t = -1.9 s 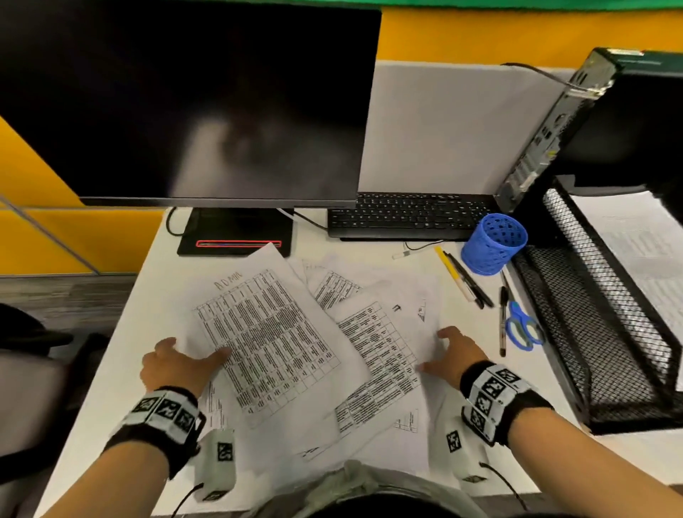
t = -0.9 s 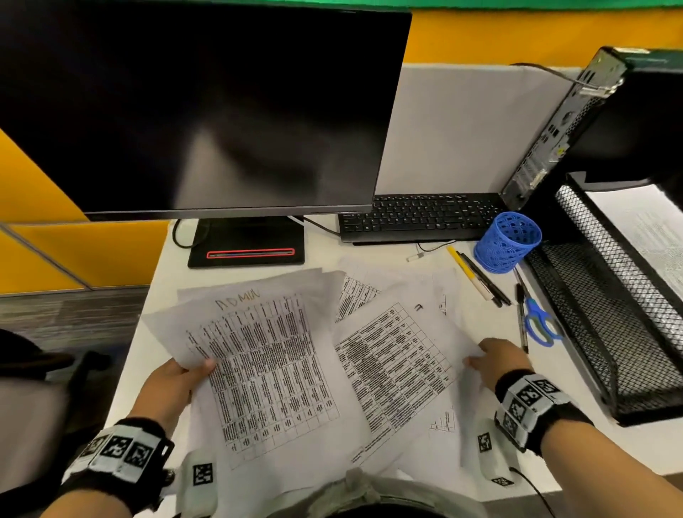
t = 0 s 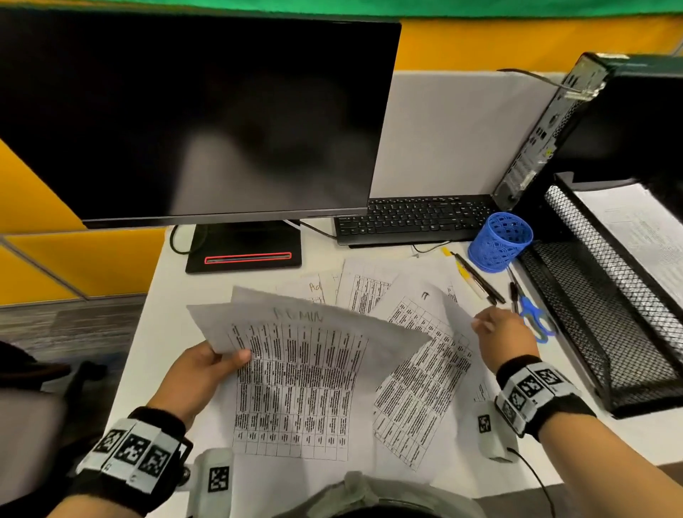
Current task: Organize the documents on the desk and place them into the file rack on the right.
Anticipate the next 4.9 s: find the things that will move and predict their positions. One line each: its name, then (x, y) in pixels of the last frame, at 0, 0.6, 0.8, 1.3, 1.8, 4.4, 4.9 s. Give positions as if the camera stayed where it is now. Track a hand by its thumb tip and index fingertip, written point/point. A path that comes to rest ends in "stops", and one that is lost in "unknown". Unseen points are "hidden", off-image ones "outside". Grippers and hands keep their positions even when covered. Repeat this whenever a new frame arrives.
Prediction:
stack of printed sheets with gold ADMIN heading: (331, 379) (357, 312) (362, 298) (360, 224) (359, 252) hidden (602, 315)
left hand: (249, 353)/(254, 340) (292, 284)/(297, 264) (294, 275)/(298, 256) (288, 250)/(290, 221) (293, 268)/(283, 240) unknown
right hand: (480, 321)/(478, 325) (464, 247)/(463, 251) (491, 217)/(481, 220) (422, 261)/(428, 231) (423, 273)/(428, 248) unknown

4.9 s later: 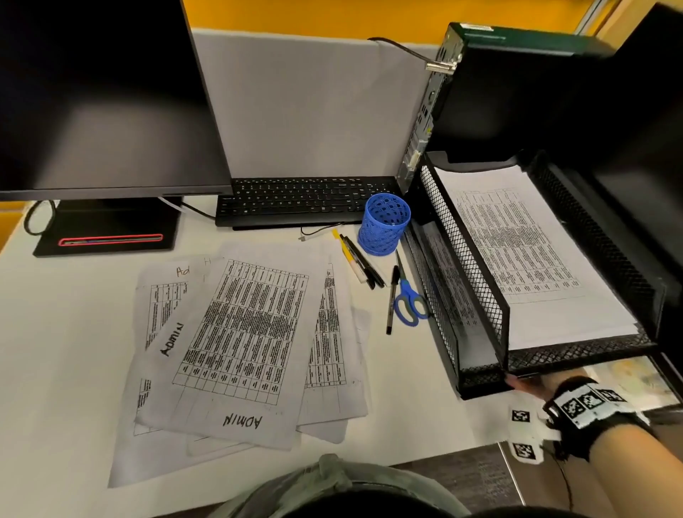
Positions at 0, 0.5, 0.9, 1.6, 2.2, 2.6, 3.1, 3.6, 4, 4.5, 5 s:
stack of printed sheets with upside-down black ADMIN label: (252, 336) (252, 336) (250, 334) (223, 345) (202, 374) (192, 392) (214, 379) (203, 274) (190, 195) (197, 234) (226, 234)

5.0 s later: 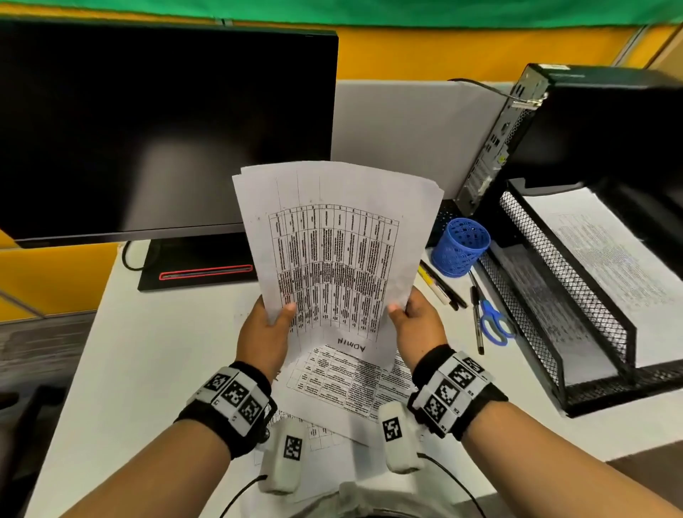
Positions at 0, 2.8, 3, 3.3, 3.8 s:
stack of printed sheets with upside-down black ADMIN label: (336, 265) hidden (552, 316) stops
stack of printed sheets with black and brown Admin headings: (341, 395) (341, 395) (341, 395) (341, 395) (335, 380)

